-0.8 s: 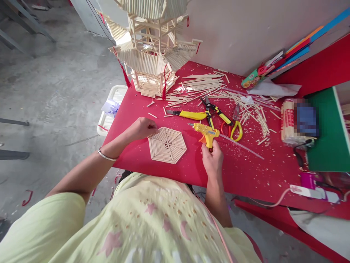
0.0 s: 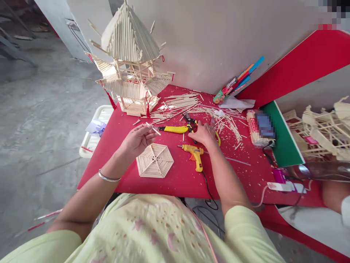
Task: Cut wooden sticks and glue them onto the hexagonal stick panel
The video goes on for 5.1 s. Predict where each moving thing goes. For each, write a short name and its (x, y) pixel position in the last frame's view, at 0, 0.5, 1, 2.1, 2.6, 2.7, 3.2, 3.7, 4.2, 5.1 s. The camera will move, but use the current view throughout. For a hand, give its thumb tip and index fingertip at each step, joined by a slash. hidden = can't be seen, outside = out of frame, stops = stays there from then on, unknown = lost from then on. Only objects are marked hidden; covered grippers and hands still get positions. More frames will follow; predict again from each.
red and yellow scissors: (214, 131) (214, 131) (212, 139) (182, 138) (177, 138) (177, 138) (178, 138) (187, 130) (187, 131) (214, 130)
black and yellow pliers: (190, 122) (210, 122) (193, 124) stops
thin wooden stick: (154, 129) (157, 127) (163, 128) (162, 127) (157, 127) (157, 128) (158, 127) (168, 117) (170, 118) (170, 122)
left hand: (152, 127)/(151, 128) (157, 125)/(154, 128) (161, 128)/(161, 128) (162, 128)/(160, 124) (159, 129)/(157, 125) (160, 129)/(157, 125) (160, 129)/(159, 123) (169, 120)/(168, 115) (171, 120)/(170, 116) (170, 121)/(172, 117)
right hand: (190, 134)/(199, 122) (202, 120)/(204, 120) (207, 132)/(213, 128) (182, 143)/(191, 128) (171, 145)/(176, 128) (171, 145)/(176, 128) (172, 144)/(177, 130) (180, 136)/(185, 122) (181, 135)/(186, 123) (209, 132)/(217, 127)

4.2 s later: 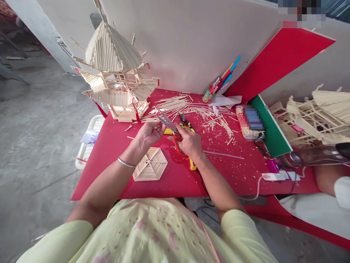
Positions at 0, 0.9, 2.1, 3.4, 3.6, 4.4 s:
yellow hot glue gun: (191, 161) (191, 161) (138, 142) (130, 144) stops
red and yellow scissors: (177, 131) (204, 128) (199, 134) stops
thin wooden stick: (159, 121) (159, 124) (131, 149) stops
left hand: (160, 122)/(159, 118) (158, 123)/(160, 119) (132, 149)/(133, 151) stops
right hand: (171, 136)/(176, 124) (200, 131)/(207, 125) (155, 151)/(161, 147) (153, 152)/(154, 149) stops

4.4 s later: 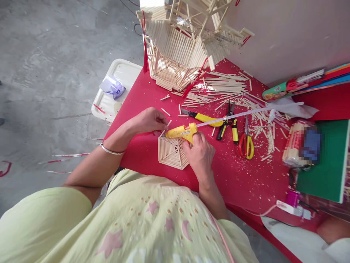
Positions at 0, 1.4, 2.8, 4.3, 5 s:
yellow hot glue gun: (184, 132) (198, 130) (212, 140) (213, 144) (213, 144)
thin wooden stick: (165, 129) (168, 131) (167, 133) (171, 134) (171, 133)
left hand: (168, 129)/(165, 131) (167, 131)/(166, 133) (169, 131)/(171, 131) stops
right hand: (190, 140)/(191, 138) (202, 138)/(204, 135) (210, 152)/(216, 147) (177, 147)/(178, 137) (177, 147)/(177, 136)

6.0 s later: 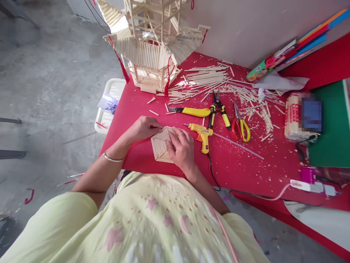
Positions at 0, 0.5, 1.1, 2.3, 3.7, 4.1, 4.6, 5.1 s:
hexagonal stick panel: (167, 145) (168, 147) (168, 140) (161, 145) (161, 145) (161, 145) (161, 145) (159, 143)
thin wooden stick: hidden hidden hidden (179, 102) (165, 128) (157, 122) (149, 122) (152, 120)
left hand: (163, 130)/(162, 130) (154, 158)/(144, 156) (143, 121)/(135, 127) (144, 121)/(146, 118) (156, 130)/(159, 129) (142, 124)/(146, 126) (140, 130)/(139, 131) (141, 127)/(141, 129)
right hand: (168, 142)/(168, 132) (179, 142)/(181, 132) (191, 136)/(186, 134) (187, 98)/(185, 98) (175, 129)/(167, 126) (188, 142)/(183, 138) (180, 144)/(177, 140) (179, 137)/(177, 131)

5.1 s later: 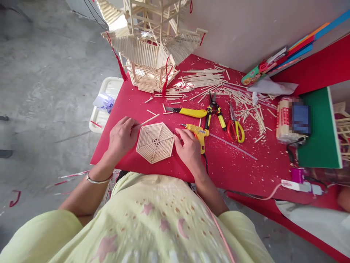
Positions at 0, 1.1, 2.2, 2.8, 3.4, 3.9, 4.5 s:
red and yellow scissors: (235, 126) (235, 126) (247, 121) (228, 106) (223, 104) (222, 106) (224, 105)
thin wooden stick: (149, 120) (153, 126) (213, 119) (217, 88) (215, 83) (215, 89) (207, 87)
left hand: (138, 126)/(139, 129) (140, 126)/(142, 129) (220, 122)/(213, 119) (222, 92)/(214, 91) (219, 87)/(211, 90) (220, 91)/(211, 94) (214, 91)/(205, 93)
right hand: (176, 137)/(174, 131) (167, 129)/(165, 124) (238, 126)/(249, 116) (218, 114)/(223, 101) (216, 105)/(216, 99) (216, 107)/(216, 104) (216, 104)/(215, 109)

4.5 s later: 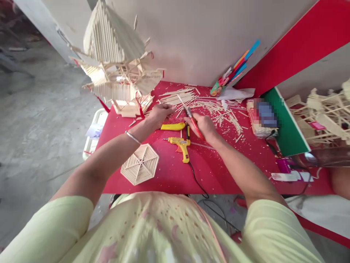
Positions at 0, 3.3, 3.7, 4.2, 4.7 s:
red and yellow scissors: (191, 118) hidden hidden (149, 139) (149, 143)
thin wooden stick: (173, 107) (132, 149) (132, 149) (133, 149) (129, 143)
left hand: (179, 109)/(173, 112) (120, 151)/(127, 151) (120, 151)/(127, 152) (120, 152)/(127, 152) (117, 149)/(118, 151)

